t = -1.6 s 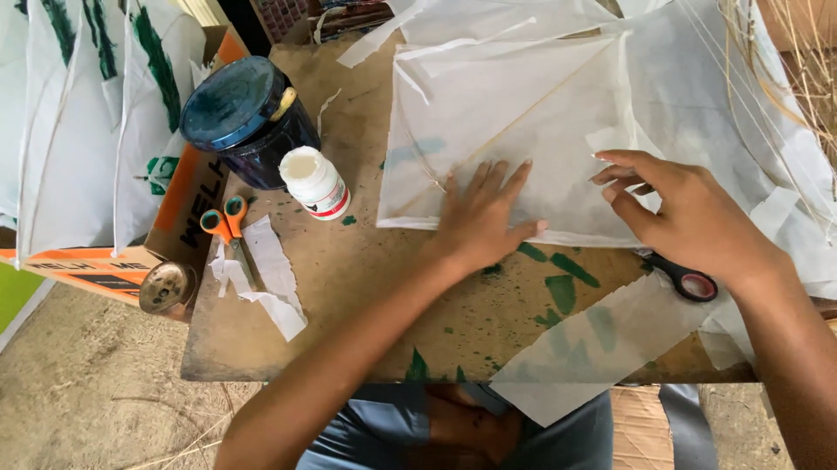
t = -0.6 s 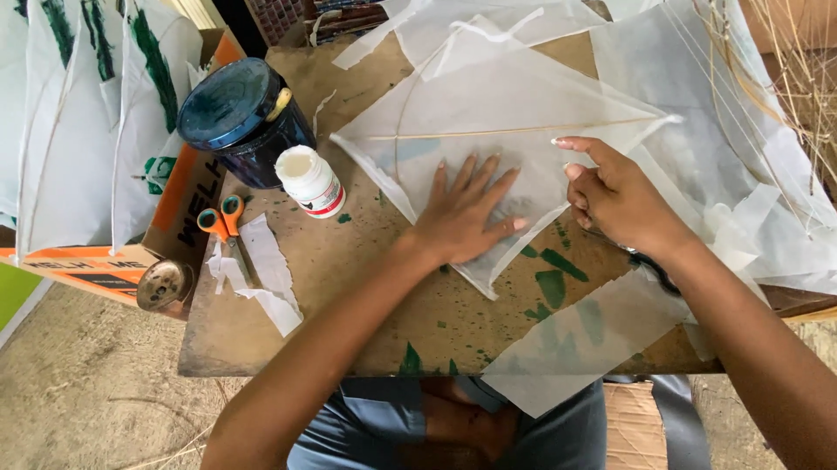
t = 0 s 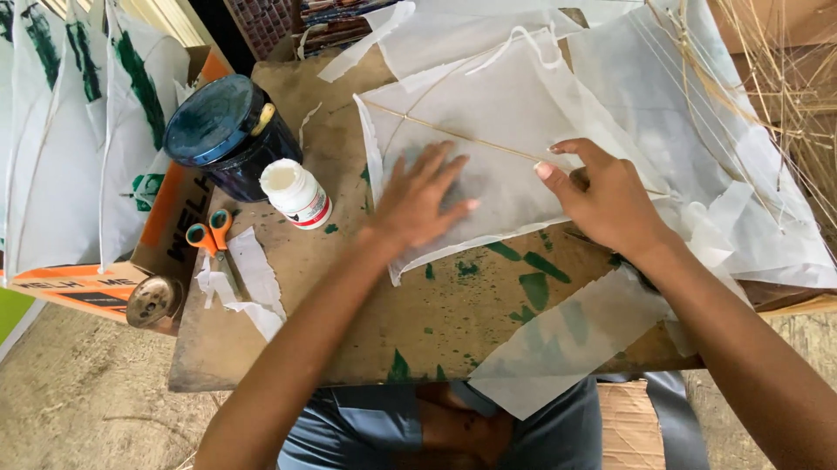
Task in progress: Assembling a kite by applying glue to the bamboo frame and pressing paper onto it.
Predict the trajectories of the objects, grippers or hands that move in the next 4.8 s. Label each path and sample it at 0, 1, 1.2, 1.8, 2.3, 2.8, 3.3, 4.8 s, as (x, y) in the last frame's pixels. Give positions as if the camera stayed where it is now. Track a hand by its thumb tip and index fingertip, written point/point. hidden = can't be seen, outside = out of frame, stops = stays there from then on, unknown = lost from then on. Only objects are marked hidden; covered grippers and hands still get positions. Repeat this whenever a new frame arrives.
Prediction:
white paper kite with bamboo frame: (494, 154) (469, 160) (468, 162) (468, 163) (484, 153) (460, 153) (476, 147) (437, 131)
left hand: (472, 206)/(467, 158) (513, 203)/(495, 161) (515, 219)/(496, 168) (497, 203)/(480, 151) (534, 205)/(521, 148) (458, 197)/(453, 137) (503, 202)/(493, 151) (438, 186)/(428, 131)
right hand: (547, 168)/(556, 155) (556, 207)/(566, 142) (557, 200)/(556, 148) (548, 210)/(558, 148) (577, 177)/(580, 138) (548, 214)/(546, 161) (552, 197)/(542, 171) (519, 172)/(507, 140)

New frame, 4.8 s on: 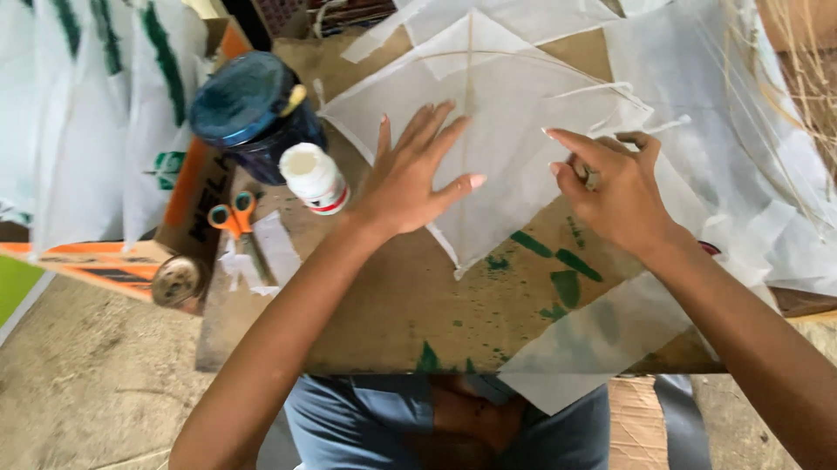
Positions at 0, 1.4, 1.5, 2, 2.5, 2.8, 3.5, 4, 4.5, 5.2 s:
small white glue jar with red label: (315, 179) (371, 181) (374, 182) (359, 184) (355, 195) (359, 204) (366, 208) (364, 205) (323, 195) (323, 195)
left hand: (476, 179)/(467, 121) (326, 150)/(348, 130) (330, 150)/(355, 129) (311, 158)/(335, 135) (328, 178)/(330, 144) (343, 190)/(344, 154) (356, 199)/(353, 160) (350, 195)/(350, 153) (242, 175)/(220, 135) (491, 239)/(515, 203)
right hand: (557, 167)/(549, 133) (391, 155)/(361, 118) (389, 160)/(359, 119) (379, 156)/(364, 134) (395, 207)/(374, 191) (393, 255)/(382, 224) (389, 269)/(388, 237) (387, 267)/(377, 232) (471, 201)/(459, 163) (557, 210)/(550, 174)

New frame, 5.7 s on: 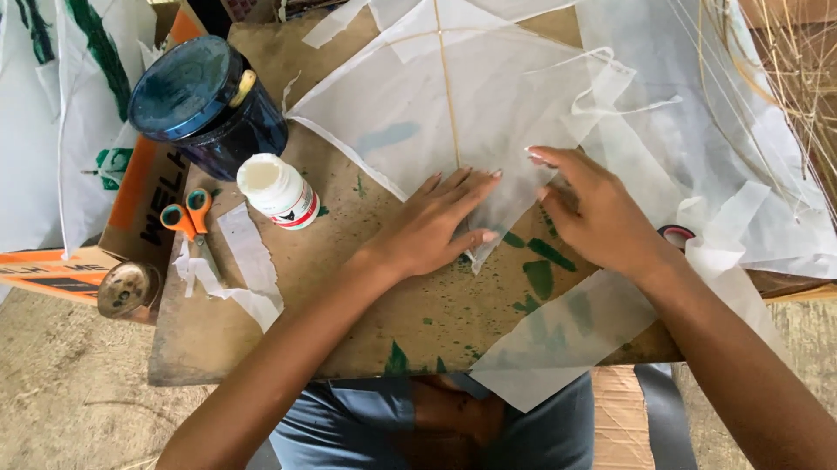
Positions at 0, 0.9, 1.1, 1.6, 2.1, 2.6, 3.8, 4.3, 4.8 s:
white paper kite with bamboo frame: (454, 115) (449, 86) (445, 83) (443, 82) (439, 80) (439, 81) (445, 86) stops
left hand: (493, 235)/(502, 176) (532, 188)/(531, 140) (520, 177)/(523, 141) (516, 186)/(514, 147) stops
right hand: (541, 193)/(528, 155) (568, 194)/(560, 162) (557, 198)/(551, 168) (516, 215)/(534, 184) (504, 229)/(532, 188) (495, 243)/(533, 194) (526, 213)/(549, 151) (517, 223)/(549, 161) (516, 219)/(550, 154)

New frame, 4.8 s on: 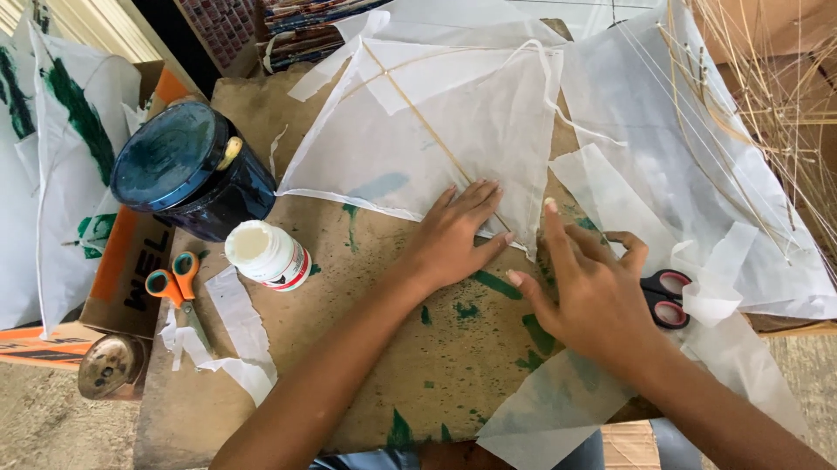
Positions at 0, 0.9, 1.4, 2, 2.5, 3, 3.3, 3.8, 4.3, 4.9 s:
left hand: (507, 236)/(503, 193) (507, 237)/(501, 194) (507, 236)/(501, 195) (506, 234)/(501, 194) (504, 234)/(502, 193) (504, 235)/(503, 193) (504, 235)/(503, 194) (507, 236)/(509, 197) (446, 213)/(450, 191) (194, 237)/(212, 209)
right hand: (514, 272)/(544, 207) (512, 281)/(525, 219) (519, 268)/(533, 208) (516, 274)/(519, 218) (527, 262)/(530, 214) (520, 272)/(515, 222) (522, 262)/(523, 211) (548, 241)/(548, 188) (539, 239)/(531, 202) (304, 273)/(276, 241)

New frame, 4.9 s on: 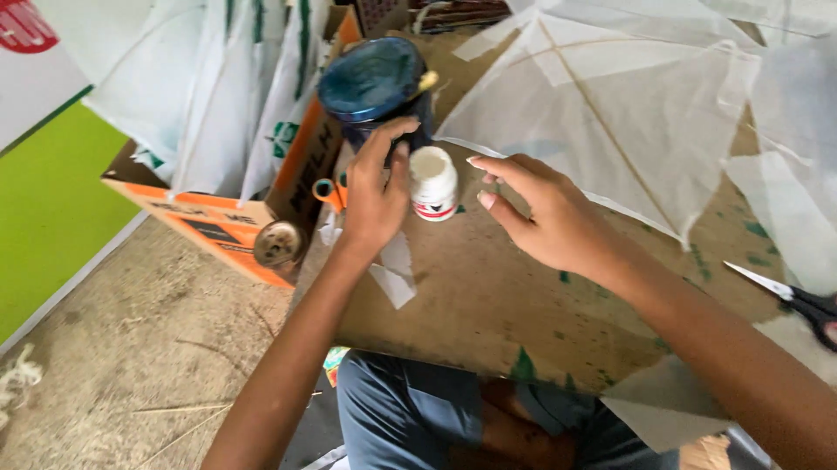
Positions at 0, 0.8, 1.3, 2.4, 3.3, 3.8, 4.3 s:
small white glue jar with red label: (433, 184) (547, 186) (555, 196) (550, 196) (540, 178) (536, 176) (531, 174)
left hand: (396, 146)/(420, 124) (539, 165)/(556, 141) (546, 182)/(561, 155) (528, 176)/(545, 149) (506, 156)/(518, 132) (500, 153)/(512, 126) (498, 148)/(508, 124)
right hand: (486, 197)/(473, 162) (556, 244)/(538, 204) (541, 242)/(567, 239) (573, 268)/(548, 217) (559, 244)/(549, 192) (565, 239)/(552, 199) (563, 235)/(554, 182)

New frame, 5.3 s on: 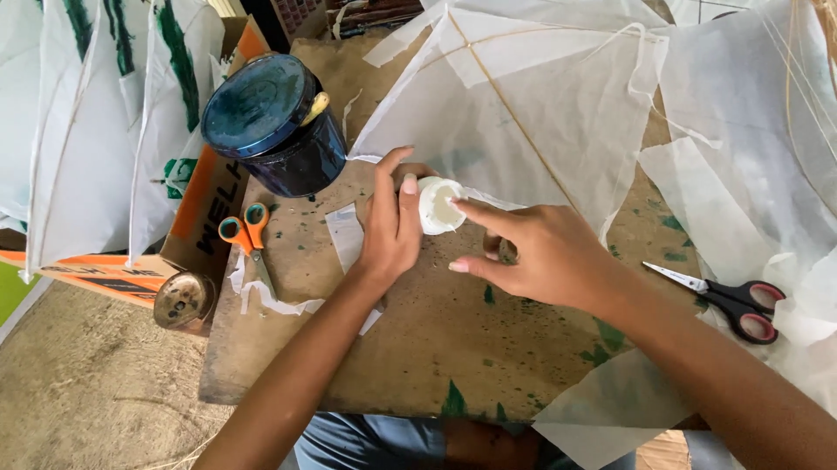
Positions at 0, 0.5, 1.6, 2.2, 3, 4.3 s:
small white glue jar with red label: (438, 205) (430, 200) (436, 206) (447, 217) (441, 210) (422, 212)
left hand: (404, 182)/(412, 152) (393, 176)/(398, 146) (401, 181)/(407, 151) (425, 196)/(432, 163) (415, 187)/(422, 157) (445, 218)/(442, 194)
right hand: (464, 262)/(451, 203) (474, 252)/(461, 208) (462, 269)/(455, 211) (466, 281)/(452, 236) (465, 282)/(446, 226) (615, 216)/(612, 158)

